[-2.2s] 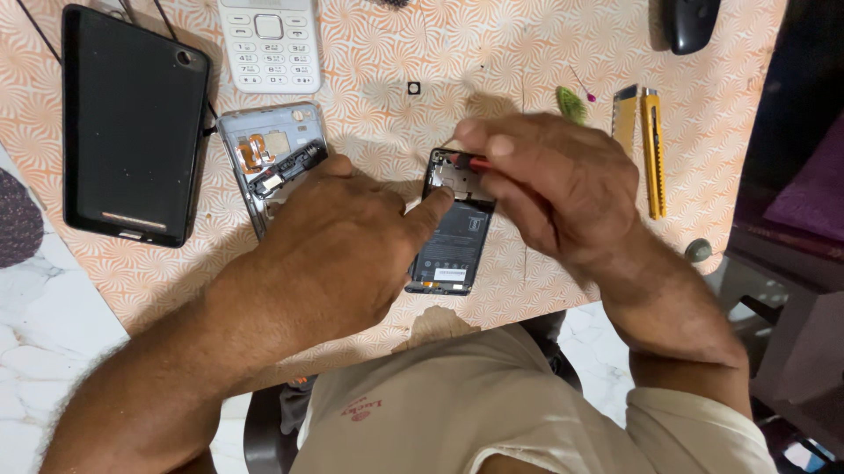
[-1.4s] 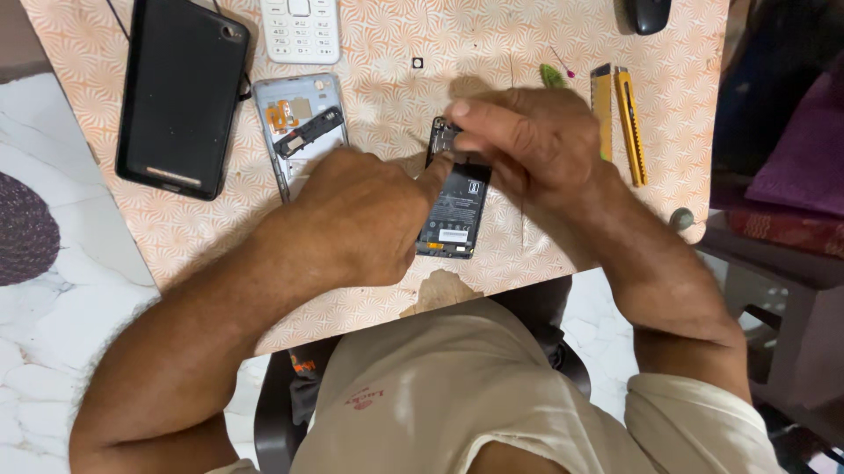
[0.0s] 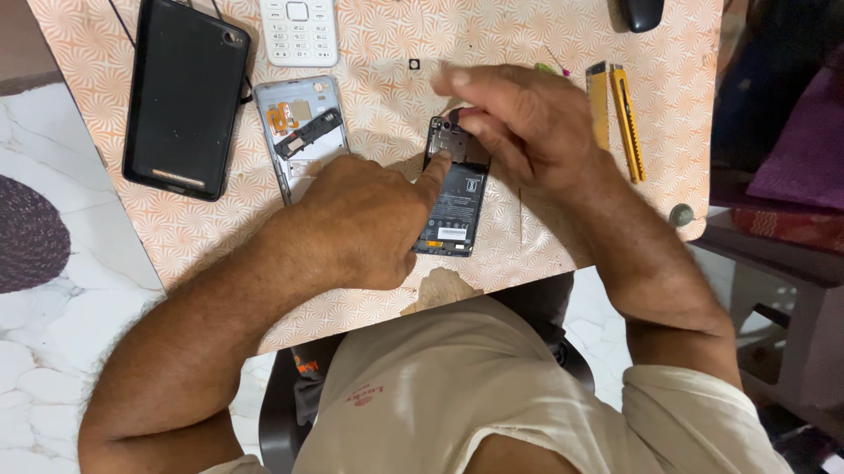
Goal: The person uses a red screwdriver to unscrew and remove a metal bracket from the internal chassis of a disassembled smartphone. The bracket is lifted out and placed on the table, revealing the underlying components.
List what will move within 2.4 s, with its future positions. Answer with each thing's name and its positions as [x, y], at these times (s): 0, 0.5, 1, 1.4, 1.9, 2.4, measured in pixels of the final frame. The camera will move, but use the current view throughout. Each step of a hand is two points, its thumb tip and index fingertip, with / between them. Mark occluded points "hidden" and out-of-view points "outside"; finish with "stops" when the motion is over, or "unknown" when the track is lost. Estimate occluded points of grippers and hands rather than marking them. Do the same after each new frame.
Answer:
red screwdriver: [458, 117] [477, 99] [480, 99] [458, 113] [541, 65] [573, 69]
left hand: [395, 255]/[432, 157] [394, 251]/[430, 154] [393, 252]/[428, 157] [392, 252]/[426, 154] [406, 98]/[399, 93] [386, 60]/[391, 66]
right hand: [454, 118]/[456, 85] [473, 105]/[467, 60] [479, 106]/[479, 53] [449, 120]/[456, 86] [533, 64]/outside [553, 57]/[592, 31]

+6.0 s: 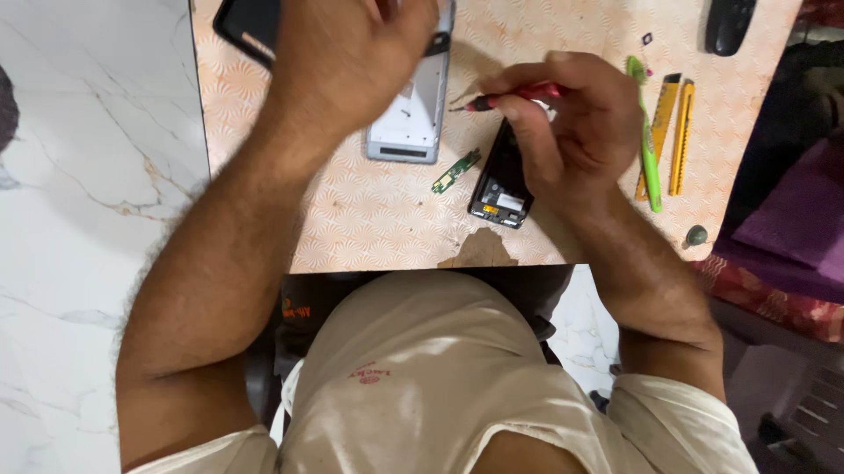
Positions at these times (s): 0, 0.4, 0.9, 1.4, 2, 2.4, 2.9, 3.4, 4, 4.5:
red screwdriver: [512, 96] [662, 69] [630, 68] [635, 67] [625, 71] [659, 97] [662, 98] [652, 113] [653, 108] [619, 99]
left hand: outside/[424, 4] [525, 94]/[538, 71] [581, 112]/[603, 61] [577, 107]/[589, 71] [565, 102]/[572, 91] [569, 110]/[570, 102] [565, 109]/[563, 106] [550, 111]/[551, 107] [488, 145]/[509, 98] [492, 147]/[525, 92]
right hand: [514, 104]/[560, 63] [708, 62]/[756, 21] [688, 50]/[692, 24] [686, 60]/[695, 32] [677, 61]/[693, 33] [702, 91]/[738, 70] [692, 94]/[745, 73] [669, 112]/[739, 94] [639, 112]/[714, 93] [600, 115]/[673, 78]

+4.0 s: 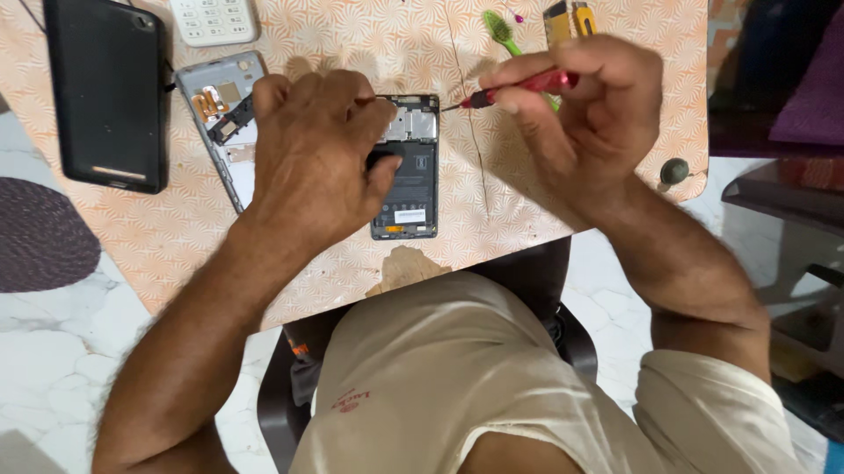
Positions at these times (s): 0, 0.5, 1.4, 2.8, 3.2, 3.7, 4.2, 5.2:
red screwdriver: [514, 90] [487, 85] [470, 82] [461, 93] [455, 96] [447, 101] [450, 99] [481, 82]
left hand: [393, 167]/[388, 117] [394, 170]/[402, 104] [396, 175]/[403, 106] [389, 192]/[398, 95] [388, 190]/[394, 93] [383, 191]/[389, 95] stops
right hand: [511, 94]/[569, 54] [485, 103]/[526, 47] [467, 103]/[494, 49] [474, 86]/[463, 66] [473, 90]/[452, 64] [448, 117]/[448, 85] [455, 104]/[457, 78] [461, 106]/[499, 72]

